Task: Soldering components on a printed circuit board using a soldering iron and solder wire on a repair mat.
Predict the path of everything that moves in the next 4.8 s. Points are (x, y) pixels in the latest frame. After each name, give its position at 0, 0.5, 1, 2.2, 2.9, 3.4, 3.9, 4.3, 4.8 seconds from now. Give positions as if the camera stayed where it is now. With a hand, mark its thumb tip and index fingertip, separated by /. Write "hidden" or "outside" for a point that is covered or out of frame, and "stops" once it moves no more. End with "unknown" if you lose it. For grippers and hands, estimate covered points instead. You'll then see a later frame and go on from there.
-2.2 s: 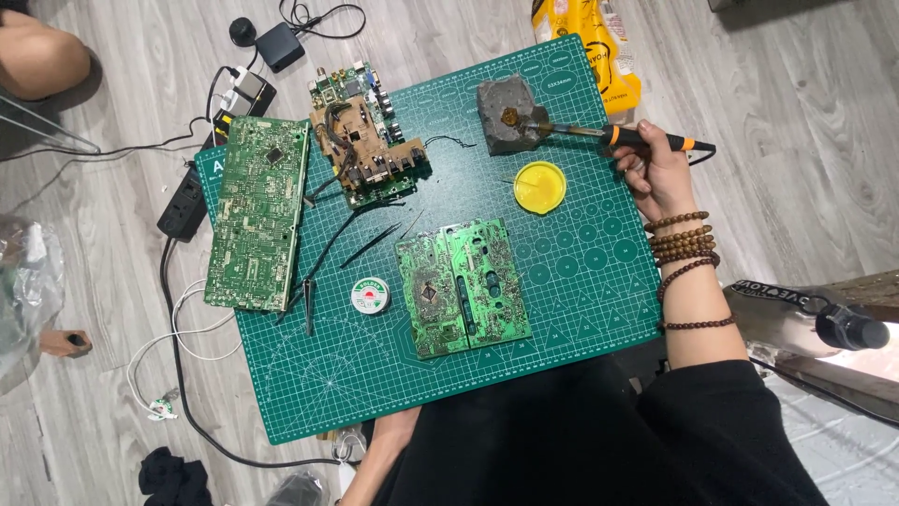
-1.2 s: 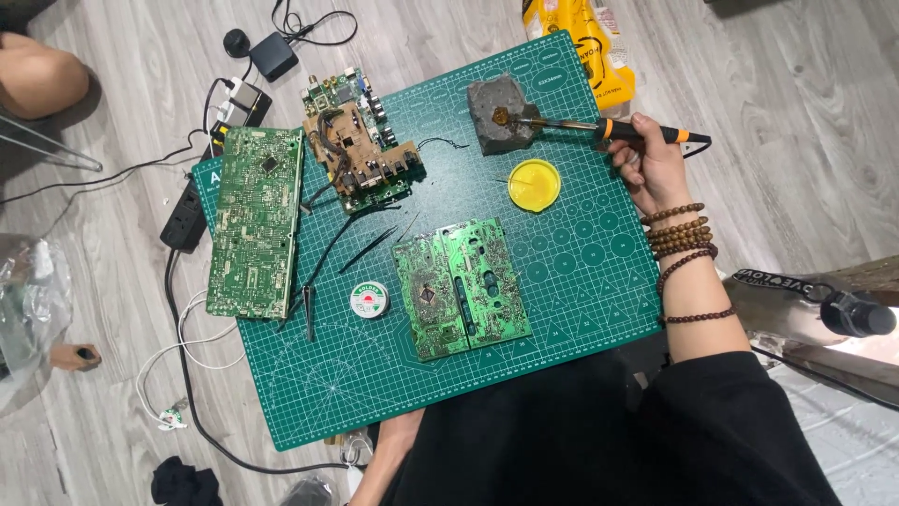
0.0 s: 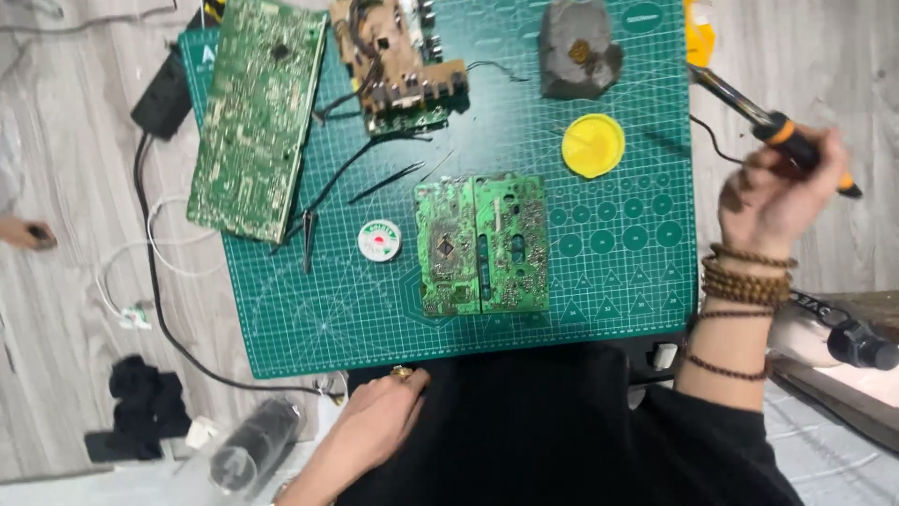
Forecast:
black and orange soldering iron: (775, 129) (735, 164) hidden (672, 197) (671, 192) (672, 189) (681, 222) (670, 198) (686, 199)
small solder wire spool: (379, 240) (379, 240) (379, 240) (369, 252) (354, 280) (353, 280) (359, 268) stops
right hand: (833, 137)/(795, 137) (769, 193)/(734, 172) (697, 234)/(681, 221) (720, 198)/(700, 197) (729, 194)/(701, 192) (702, 194)/(678, 190) (698, 211)/(673, 202) (703, 206)/(675, 196) (740, 210)/(705, 203)

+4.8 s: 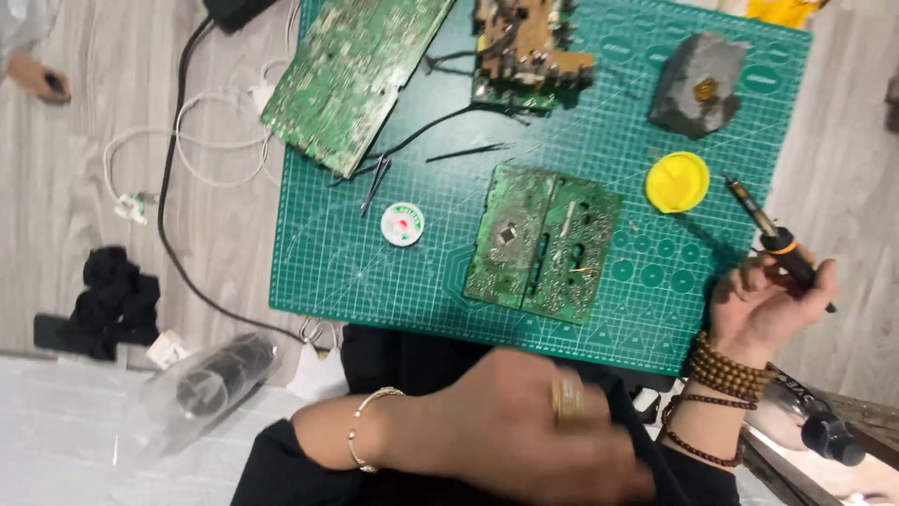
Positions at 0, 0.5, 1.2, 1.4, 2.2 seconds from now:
black and orange soldering iron: (781, 243) (787, 249) (796, 249) (791, 264) (804, 164)
left hand: (612, 456)/(604, 448) (758, 313)/(743, 246) (805, 280)/(812, 259) (801, 303)/(806, 274) (606, 434)/(614, 431)
right hand: (836, 268)/(802, 252) (835, 270)/(795, 267) (770, 289)/(863, 256) (774, 281)/(824, 240) (800, 198)/(838, 170)

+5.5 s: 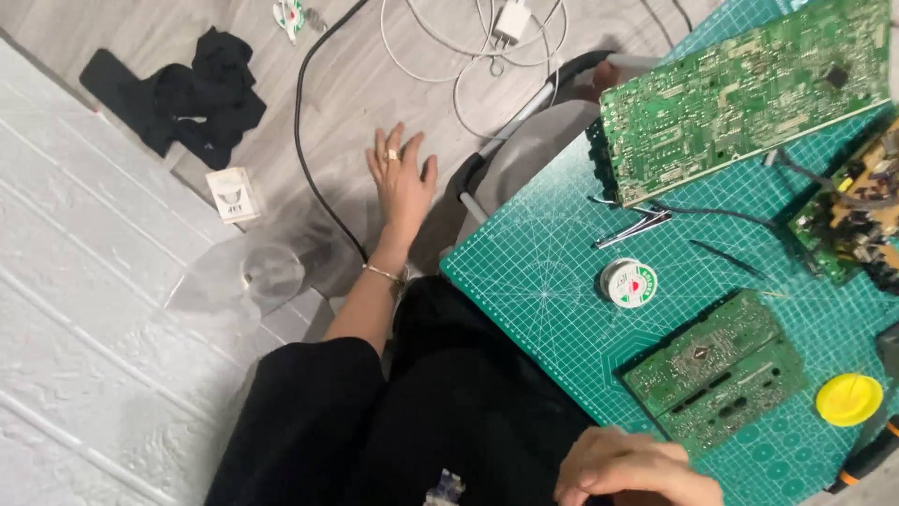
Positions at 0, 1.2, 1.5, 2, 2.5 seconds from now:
long green circuit board: (751, 98) (751, 98) (718, 151) (716, 116) (732, 122)
left hand: (434, 161)/(422, 136) (650, 211)/(680, 159) (703, 285)/(735, 167) (693, 246)/(788, 158) (685, 244)/(759, 139)
right hand: (609, 485)/(590, 484) outside outside outside outside

